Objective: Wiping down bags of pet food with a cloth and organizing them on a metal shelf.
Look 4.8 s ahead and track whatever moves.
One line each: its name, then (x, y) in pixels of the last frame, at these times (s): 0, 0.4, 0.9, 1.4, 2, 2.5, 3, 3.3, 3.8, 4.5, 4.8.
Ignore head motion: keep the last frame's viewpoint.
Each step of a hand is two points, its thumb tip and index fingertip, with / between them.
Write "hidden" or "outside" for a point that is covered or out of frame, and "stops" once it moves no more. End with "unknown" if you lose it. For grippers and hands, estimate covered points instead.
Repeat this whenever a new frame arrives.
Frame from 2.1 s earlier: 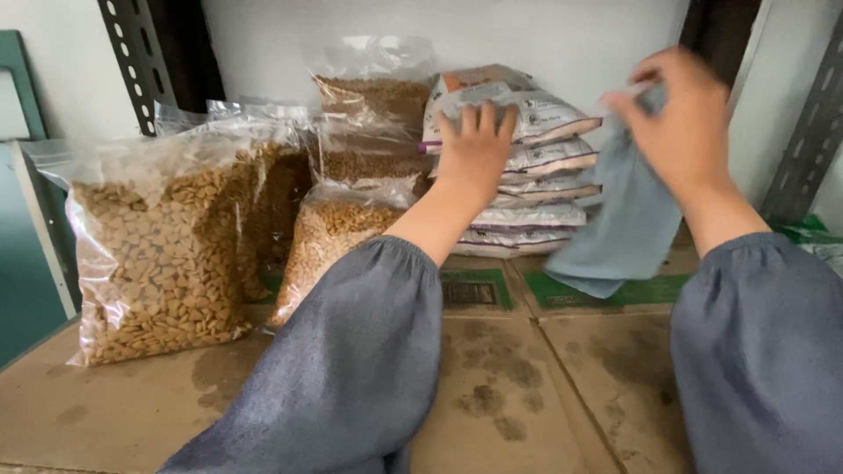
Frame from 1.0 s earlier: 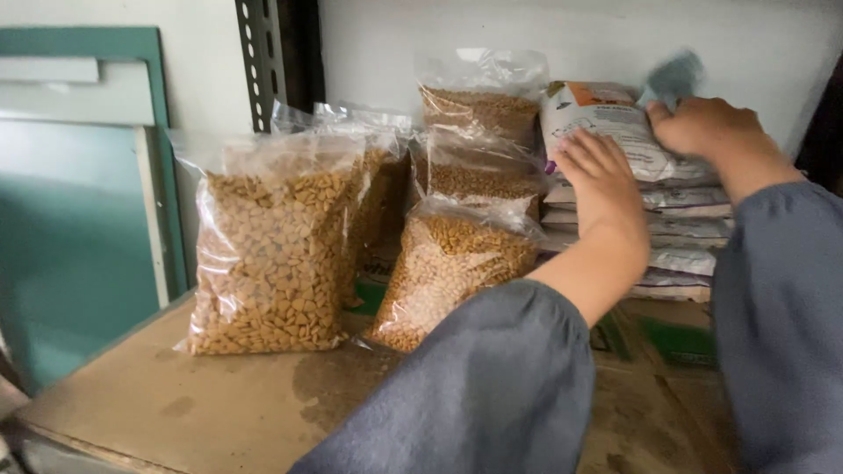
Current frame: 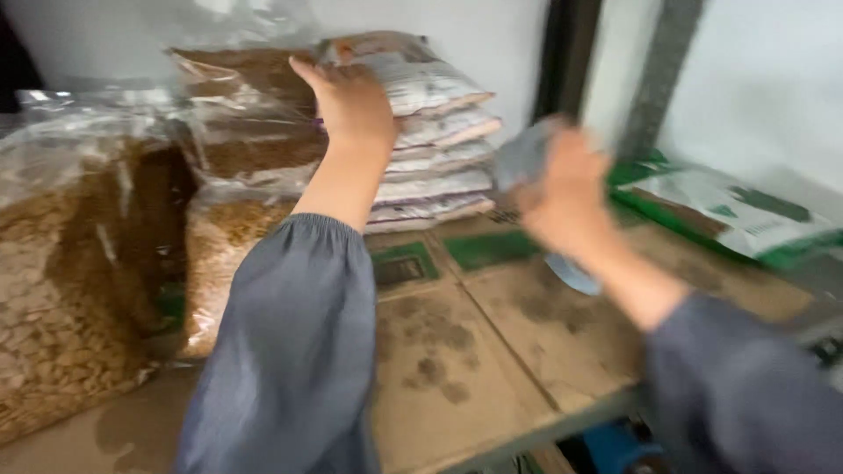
light blue cloth: (533, 178) (675, 252) (778, 305) (743, 248) (673, 441) (651, 436) outside outside (647, 309) (665, 359) (563, 396)
green and white kitten food bag: (724, 211) (724, 211) (787, 222) (762, 203) outside outside outside hidden outside hidden hidden
left hand: (409, 121)/(359, 67) (567, 270)/(524, 224) (491, 376)/(444, 321) (463, 347)/(431, 313) (451, 365)/(428, 293) (476, 390)/(465, 306) (414, 373)/(439, 341) (410, 358)/(411, 363) (310, 362)/(305, 316) (447, 390)/(418, 325) (446, 429)/(409, 310)
right hand: (520, 181)/(548, 124) (633, 175)/(683, 195) (748, 252)/(779, 228) (763, 159)/(769, 163) (508, 372)/(511, 358) (488, 338)/(495, 353) outside/(419, 404) outside (620, 289)/(598, 264) (585, 292)/(581, 250) (579, 393)/(526, 334)

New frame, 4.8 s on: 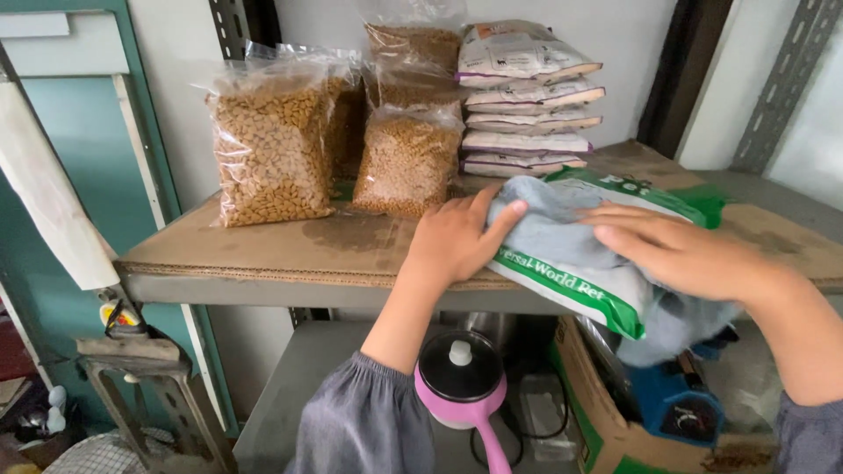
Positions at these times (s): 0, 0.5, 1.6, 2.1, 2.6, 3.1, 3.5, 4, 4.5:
light blue cloth: (593, 244) (622, 216) (578, 202) (598, 203) (624, 179) (609, 238) (619, 195) (632, 222) (612, 249)
green and white kitten food bag: (593, 248) (594, 245) (589, 237) (591, 238) (586, 234) (597, 233) (583, 233) (586, 234) (595, 232)
left hand: (519, 207)/(503, 183) (519, 201)/(492, 185) (519, 202)/(480, 164) (523, 206)/(486, 171) (532, 218)/(479, 175) (550, 233)/(500, 197) (545, 229)/(504, 191) (534, 222)/(516, 189) (523, 207)/(502, 186)
right hand: (600, 224)/(576, 214) (566, 197)/(568, 186) (558, 209)/(535, 190) (570, 208)/(558, 186) (618, 176)/(610, 161) (603, 248)/(579, 224) (606, 200)/(601, 193) (650, 235)/(618, 213) (584, 265)/(547, 233)

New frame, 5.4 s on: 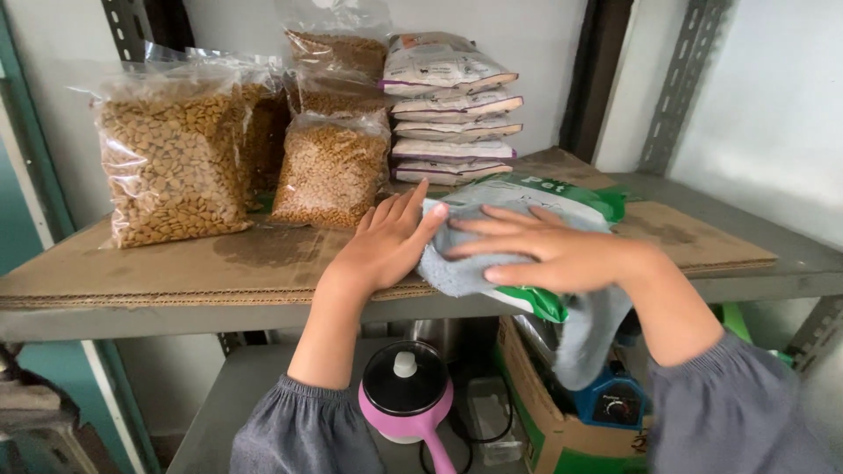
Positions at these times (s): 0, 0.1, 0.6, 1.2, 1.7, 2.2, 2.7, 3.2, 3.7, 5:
light blue cloth: (527, 261) (529, 243) (515, 190) (613, 238) (562, 263) (558, 272) (553, 216) (549, 200) (557, 185) (553, 188)
green and white kitten food bag: (533, 230) (536, 230) (517, 237) (513, 238) (506, 242) (515, 237) (506, 242) (502, 234) stops
left hand: (445, 205)/(424, 184) (447, 206)/(424, 184) (467, 234)/(432, 195) (469, 248)/(439, 204) (445, 204)/(437, 194) (456, 211)/(438, 185) (485, 220)/(445, 200) (487, 199)/(460, 183) (458, 167)/(446, 162) (431, 194)/(426, 191)
right hand: (482, 274)/(454, 249) (466, 255)/(447, 225) (478, 192)/(496, 176) (553, 205)/(572, 194) (507, 248)/(541, 216) (479, 214)/(455, 214) (478, 182)/(486, 178) (495, 177)/(504, 176) (508, 166)/(524, 166) (504, 141)/(528, 159)

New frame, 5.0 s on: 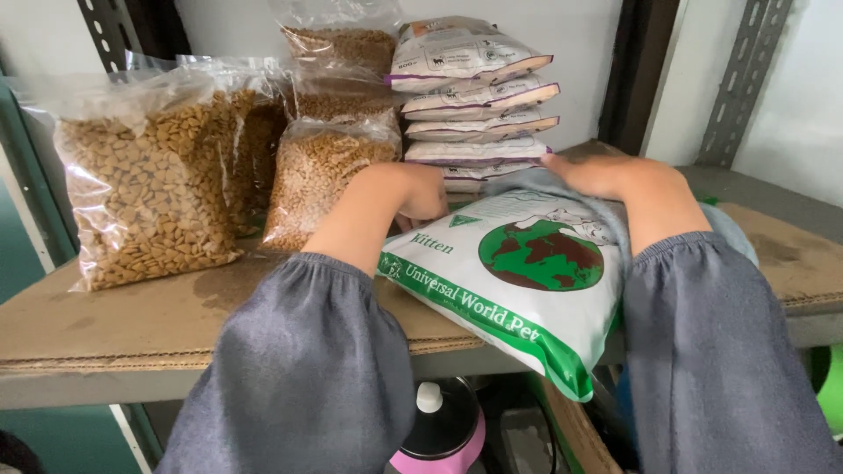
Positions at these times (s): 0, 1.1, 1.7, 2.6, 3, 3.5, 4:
light blue cloth: (599, 204) (567, 208) (530, 234) (555, 381) (553, 282) (605, 215) (655, 217)
green and white kitten food bag: (527, 261) (508, 269) (472, 291) (498, 269) (459, 304) (528, 267) (533, 254)
left hand: (446, 217)/(441, 211) (431, 179)/(433, 188) (456, 121)/(429, 118) (439, 112)/(436, 148) (440, 110)/(434, 122) (481, 188)/(463, 175) (484, 174)/(459, 176)
right hand: (536, 149)/(565, 166) (473, 177)/(504, 178) (408, 213)/(431, 226) outside/(507, 423) (507, 257)/(472, 221) (513, 174)/(513, 162) (583, 181)/(571, 181)

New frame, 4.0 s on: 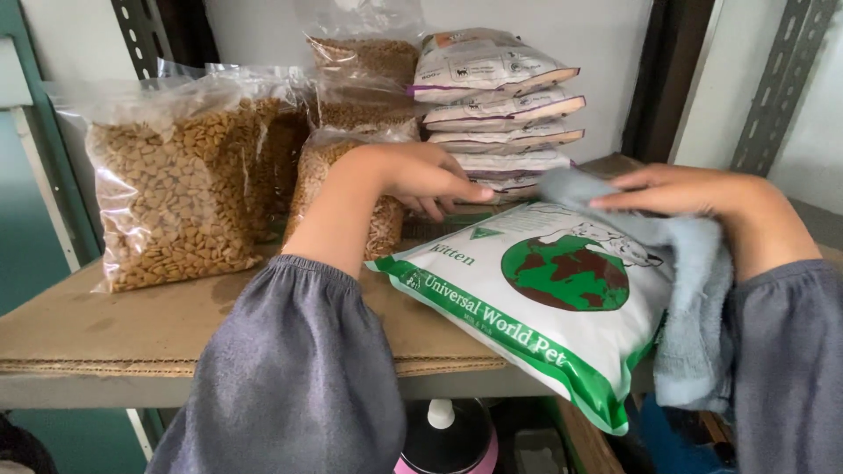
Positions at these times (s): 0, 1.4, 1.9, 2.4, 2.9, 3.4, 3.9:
light blue cloth: (678, 244) (656, 259) (660, 254) (637, 264) (551, 190) (594, 170) (590, 145)
left hand: (496, 197)/(471, 195) (492, 193)/(472, 187) (495, 193)/(473, 191) (484, 231)/(457, 233) (438, 86)/(427, 84) (477, 176)/(467, 156) (487, 189)/(490, 118)
right hand: (601, 204)/(589, 202) (572, 201)/(562, 214) (591, 196)/(572, 182) (597, 228)/(570, 210) (604, 178)/(612, 165) (693, 107)/(702, 93) (640, 105)/(722, 57)

